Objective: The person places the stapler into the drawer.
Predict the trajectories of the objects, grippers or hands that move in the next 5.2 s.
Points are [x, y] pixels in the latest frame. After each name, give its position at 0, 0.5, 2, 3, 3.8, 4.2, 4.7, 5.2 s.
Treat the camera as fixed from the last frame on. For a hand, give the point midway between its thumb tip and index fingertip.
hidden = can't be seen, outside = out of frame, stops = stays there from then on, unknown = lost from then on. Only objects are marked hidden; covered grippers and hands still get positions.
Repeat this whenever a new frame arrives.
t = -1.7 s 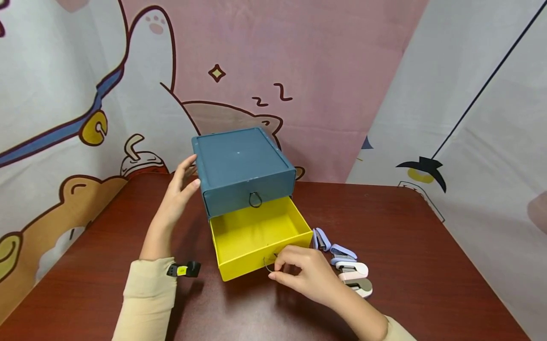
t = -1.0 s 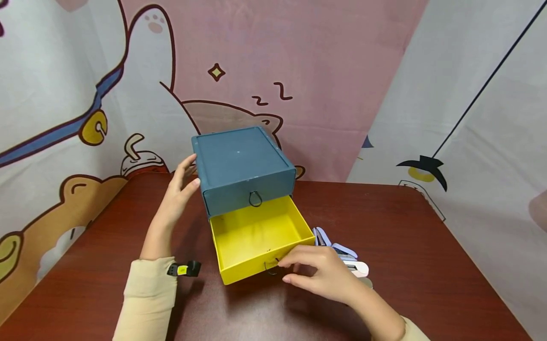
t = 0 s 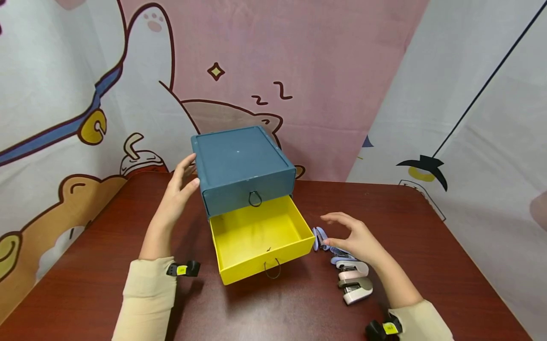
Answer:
lavender mini stapler: [320, 238] [321, 238] [324, 218] [297, 214] [278, 220] [278, 232] [286, 233] [286, 233]
right hand: [328, 231] [328, 239] [329, 218] [303, 215] [282, 221] [281, 226] [296, 216] [319, 220]

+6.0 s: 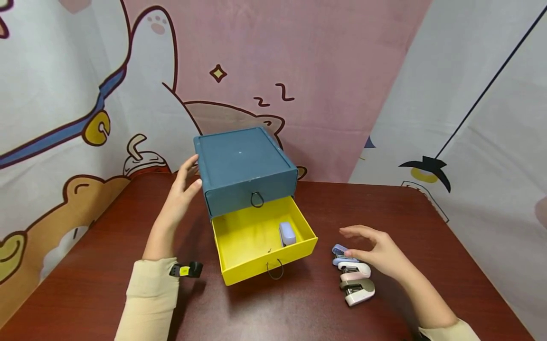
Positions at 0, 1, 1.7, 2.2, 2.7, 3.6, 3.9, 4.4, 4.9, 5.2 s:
white and pink mini stapler: [355, 271] [355, 271] [354, 272] [354, 272] [355, 271] [350, 256] [345, 249] [327, 231] [290, 226] [273, 227]
right hand: [349, 243] [369, 270] [367, 272] [367, 273] [369, 270] [364, 258] [359, 252] [341, 234] [304, 230] [286, 230]

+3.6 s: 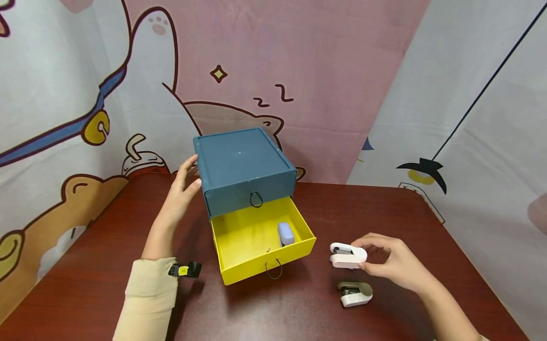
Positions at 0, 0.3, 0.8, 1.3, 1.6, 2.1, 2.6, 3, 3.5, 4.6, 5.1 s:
white and pink mini stapler: [348, 256] [343, 248] [326, 230] [289, 226] [272, 227] [264, 232] [266, 240] stops
right hand: [362, 258] [357, 251] [339, 234] [303, 229] [285, 230] [275, 232] [275, 235] [282, 228] [310, 229] [345, 248] [348, 255]

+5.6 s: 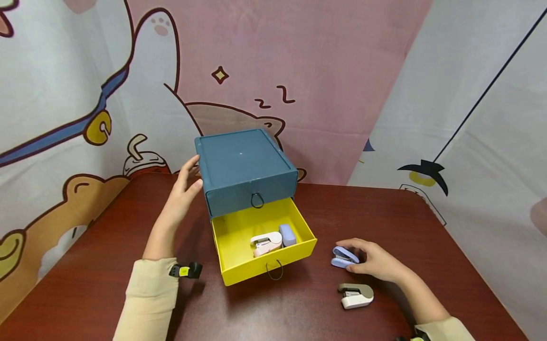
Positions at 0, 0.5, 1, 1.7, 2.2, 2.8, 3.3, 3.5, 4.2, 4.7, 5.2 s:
lavender mini stapler: [345, 258] [346, 249] [347, 240] [334, 230] [299, 225] [263, 232] [243, 239] [241, 240] [238, 251] [235, 256] [235, 256]
right hand: [348, 257] [350, 250] [350, 240] [336, 228] [301, 226] [263, 232] [244, 240] [243, 241] [244, 247] [248, 239] [273, 251]

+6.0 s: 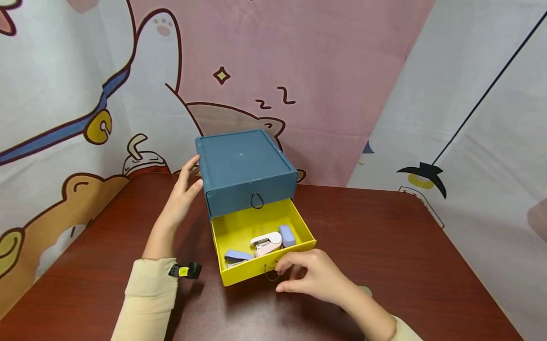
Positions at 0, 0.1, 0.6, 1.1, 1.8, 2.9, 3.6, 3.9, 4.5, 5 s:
yellow drawer with loop handle: [262, 242] [262, 242] [262, 242] [259, 234] [252, 220] stops
yellow drawer with loop handle: hidden hidden hidden hidden [251, 239] [251, 239] [252, 240] [254, 244] [258, 255] [262, 262]
right hand: [283, 282] [283, 285] [281, 284] [275, 262] [263, 232] [260, 243] [262, 253] [266, 263] [276, 287] [282, 303]

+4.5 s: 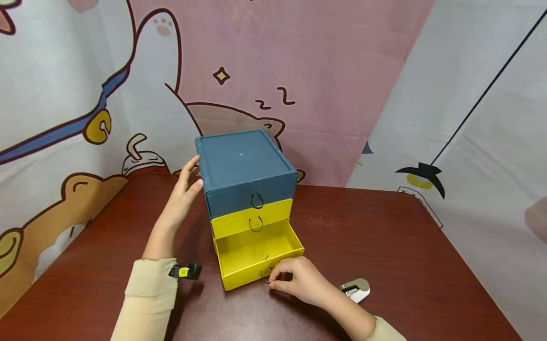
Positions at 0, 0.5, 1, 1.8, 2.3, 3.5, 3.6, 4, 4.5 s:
olive-gray and white mini stapler: [356, 290] [356, 290] [356, 290] [356, 290] [356, 292] [345, 271] [342, 266] [323, 254] [296, 245]
right hand: [275, 287] [281, 302] [297, 298] [345, 290] [355, 294] [339, 272] [335, 267] [317, 255] [291, 247]

